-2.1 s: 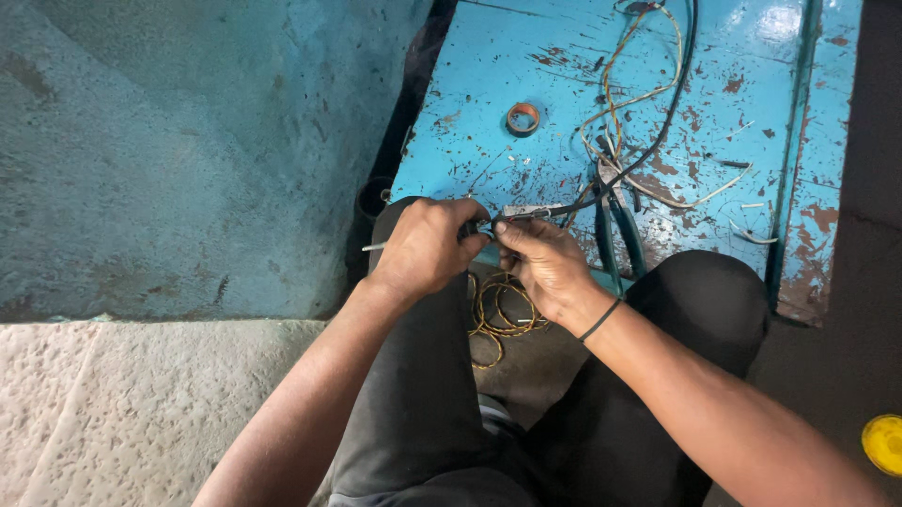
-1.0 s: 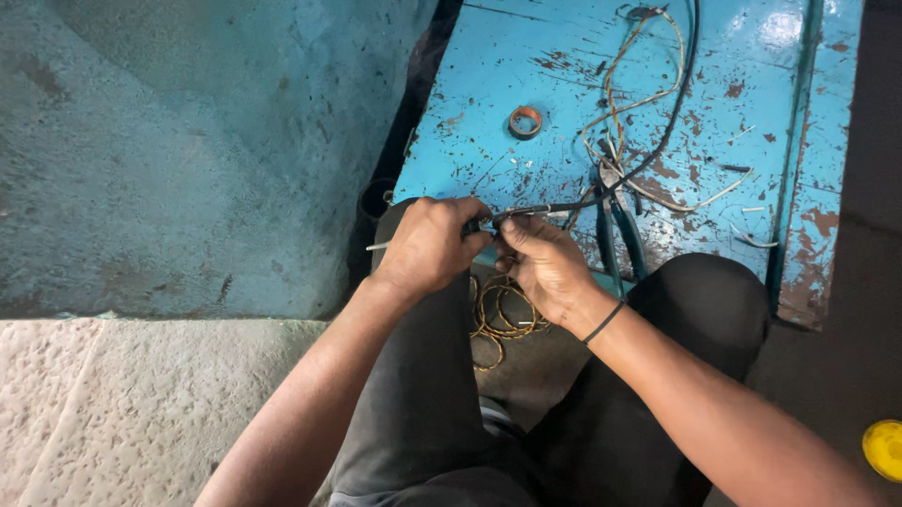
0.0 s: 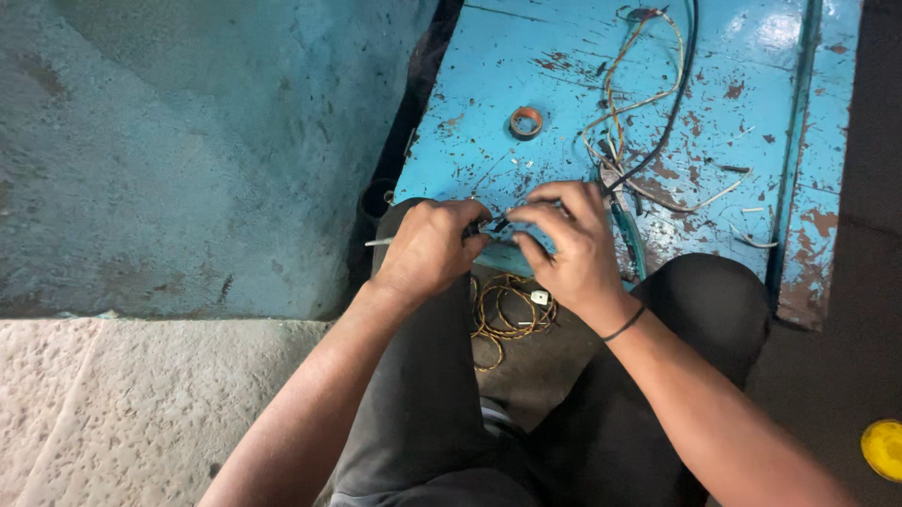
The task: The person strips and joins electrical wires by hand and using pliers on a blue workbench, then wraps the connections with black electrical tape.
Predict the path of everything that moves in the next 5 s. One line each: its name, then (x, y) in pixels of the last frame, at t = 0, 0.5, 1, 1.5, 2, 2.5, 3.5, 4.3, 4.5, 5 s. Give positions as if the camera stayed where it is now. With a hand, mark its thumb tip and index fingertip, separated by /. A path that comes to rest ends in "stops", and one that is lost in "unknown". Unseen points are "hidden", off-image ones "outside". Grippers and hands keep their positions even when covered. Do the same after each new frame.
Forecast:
black electrical tape roll with orange core: (524, 123) (524, 123) (524, 123) (524, 123) (524, 123) (530, 117) (543, 190) (537, 206) (536, 207) (551, 212)
black cable with metal probe tip: (499, 224) (495, 229) (496, 228) (503, 228) (520, 237) (513, 245) (530, 234) (535, 239) (533, 243) (506, 251)
left hand: (485, 239)/(484, 217) (487, 242)/(485, 222) (487, 241)/(486, 220) (490, 243)/(487, 222) (502, 262)/(494, 231) (487, 268)/(487, 216) (528, 213)/(520, 185) (522, 223)/(510, 217) (520, 229)/(510, 227) (502, 213)/(500, 209)
right hand: (519, 236)/(518, 218) (507, 239)/(507, 225) (510, 245)/(511, 222) (509, 243)/(519, 219) (542, 171)/(549, 146) (535, 141)/(535, 123) (546, 228)/(559, 213) (530, 234)/(556, 224) (530, 235)/(553, 222) (525, 254)/(552, 229)

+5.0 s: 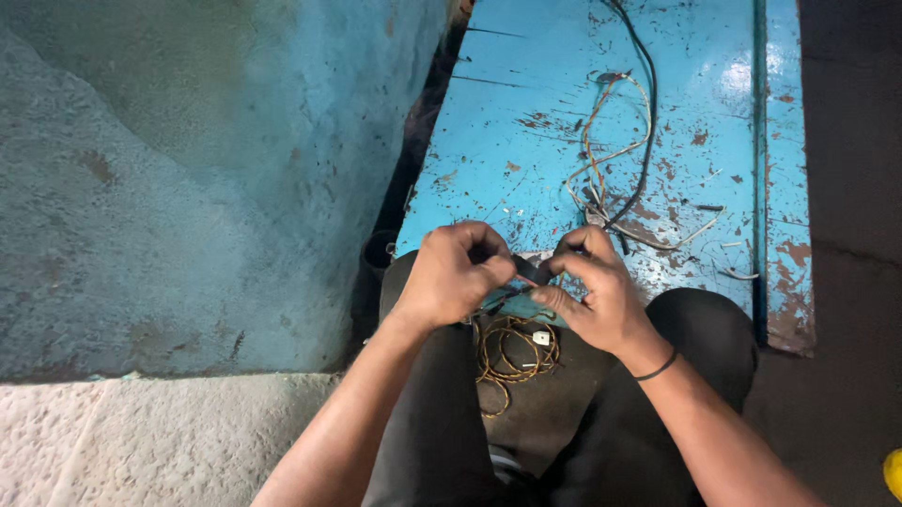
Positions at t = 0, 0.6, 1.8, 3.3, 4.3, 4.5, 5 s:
black electrical tape roll with orange core: (552, 265) (551, 253) (533, 296) (590, 437) (484, 177) (504, 186) (511, 182)
black cable with metal probe tip: (509, 296) (544, 277) (514, 298) stops
left hand: (504, 263)/(501, 259) (535, 296)/(524, 282) (586, 372)/(571, 351) (605, 483)/(559, 431) (521, 190)/(468, 175) (532, 208)/(496, 187) (533, 196)/(509, 184)
right hand: (528, 300)/(551, 274) (532, 292)/(554, 259) (575, 310)/(553, 324) (651, 504)/(652, 477) (634, 488)/(605, 469) (598, 453)/(574, 432) (578, 371)/(566, 360)

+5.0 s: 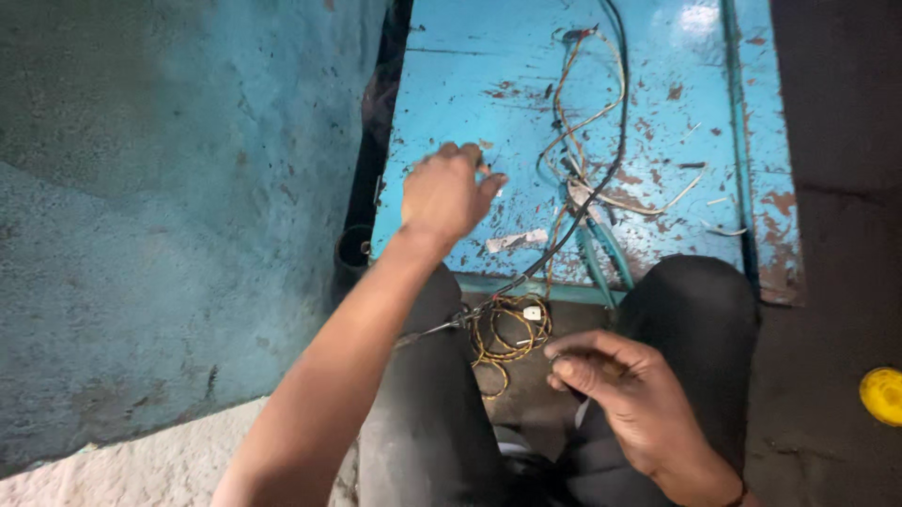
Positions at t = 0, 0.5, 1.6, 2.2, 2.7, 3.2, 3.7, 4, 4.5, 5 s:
strip of black electrical tape: hidden (544, 366) (511, 349) (496, 351) (506, 318) (502, 316) (495, 316) stops
left hand: (502, 180)/(476, 169) (535, 383)/(542, 367) (483, 366)/(484, 352) (485, 352)/(482, 350) (462, 283)/(463, 269) (470, 284)/(476, 276) (459, 296)/(483, 299) (466, 303)/(482, 306) (475, 307)/(481, 304) (472, 330)/(475, 304)
right hand: (566, 365)/(553, 353) (544, 380)/(543, 321) (528, 375)/(514, 337) (508, 360)/(501, 353) (511, 314)/(515, 317) (507, 309)/(512, 317) (503, 307)/(512, 319) (500, 309)/(509, 323) stops

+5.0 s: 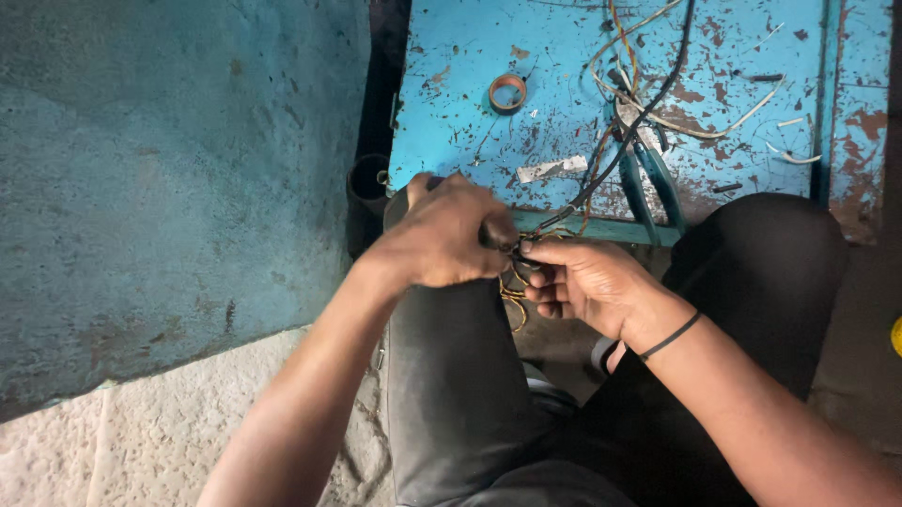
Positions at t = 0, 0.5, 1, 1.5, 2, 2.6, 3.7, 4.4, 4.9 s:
black cable with metal probe tip: (528, 238) (519, 245) (515, 243) (506, 257) (505, 260) (506, 252) (538, 230) stops
strip of black electrical tape: (523, 261) (525, 264) (523, 264) (512, 260) (512, 237) (511, 218) (530, 239) (515, 237) (513, 233)
left hand: (499, 270)/(503, 242) (504, 275)/(505, 244) (500, 275)/(503, 247) (491, 279)/(500, 250) (498, 279)/(497, 251) (498, 271)/(501, 237) (512, 243)/(502, 235) (507, 229)/(499, 231) (503, 229)/(498, 222)
right hand: (530, 248)/(534, 261) (532, 248)/(535, 265) (546, 285)/(544, 248) (530, 264)/(528, 253) (521, 239)/(527, 226) (519, 228)/(510, 206) (538, 244)/(553, 233) (523, 237)/(520, 246) (522, 233)/(530, 228)

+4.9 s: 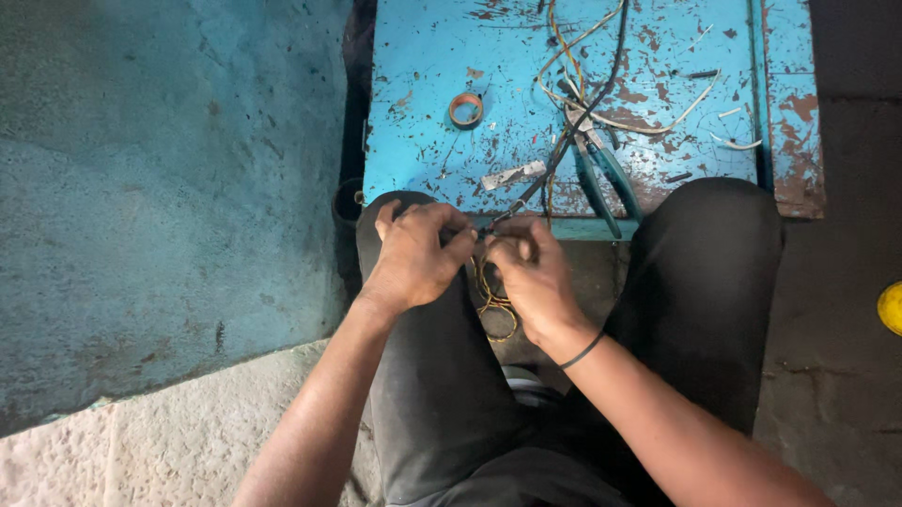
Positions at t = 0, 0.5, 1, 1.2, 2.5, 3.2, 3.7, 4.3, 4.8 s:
black cable with metal probe tip: (485, 231) (481, 237) (481, 239) (484, 239) (488, 245) (484, 246) (480, 250) (471, 250) (467, 252)
strip of black electrical tape: (481, 241) (482, 243) (481, 243) (485, 243) (485, 254) (476, 259) (480, 249) (470, 232) (462, 247)
left hand: (470, 239)/(466, 232) (469, 243)/(464, 238) (470, 243)/(466, 238) (472, 245)/(466, 239) (472, 271)/(460, 252) (468, 273)/(465, 253) (472, 278)/(459, 253) (470, 278)/(452, 227) (467, 276)/(448, 228)
right hand: (490, 241)/(497, 235) (492, 249)/(496, 236) (493, 253)/(496, 238) (489, 251)/(499, 237) (494, 258)/(498, 274) (485, 255)/(486, 269) (494, 263)/(486, 238) (479, 247)/(485, 232) (485, 260)/(479, 251)

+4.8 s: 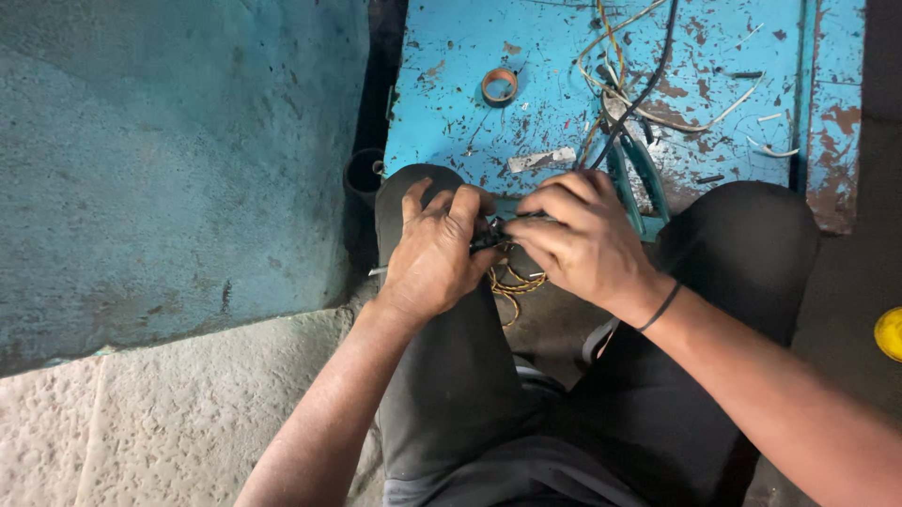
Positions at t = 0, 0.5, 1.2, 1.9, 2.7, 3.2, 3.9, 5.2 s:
black cable with metal probe tip: (500, 232) (501, 239) (501, 235) (510, 222) (525, 206) (521, 207) (520, 209) (510, 208)
strip of black electrical tape: (498, 225) (505, 216) (507, 217) (507, 223) (520, 211) (515, 218) (520, 213) (508, 213)
left hand: (495, 258)/(482, 206) (493, 261)/(487, 209) (493, 260)/(486, 216) (500, 245)/(494, 219) (508, 214)/(513, 212) (508, 214)/(516, 212) (510, 204)/(514, 214) (502, 234)/(504, 194)
right hand: (520, 241)/(515, 232) (516, 246)/(524, 221) (527, 247)/(535, 214) (550, 215)/(555, 200) (517, 224)/(525, 228) (527, 222)/(533, 209) (540, 221)/(536, 216) (523, 234)/(526, 215)

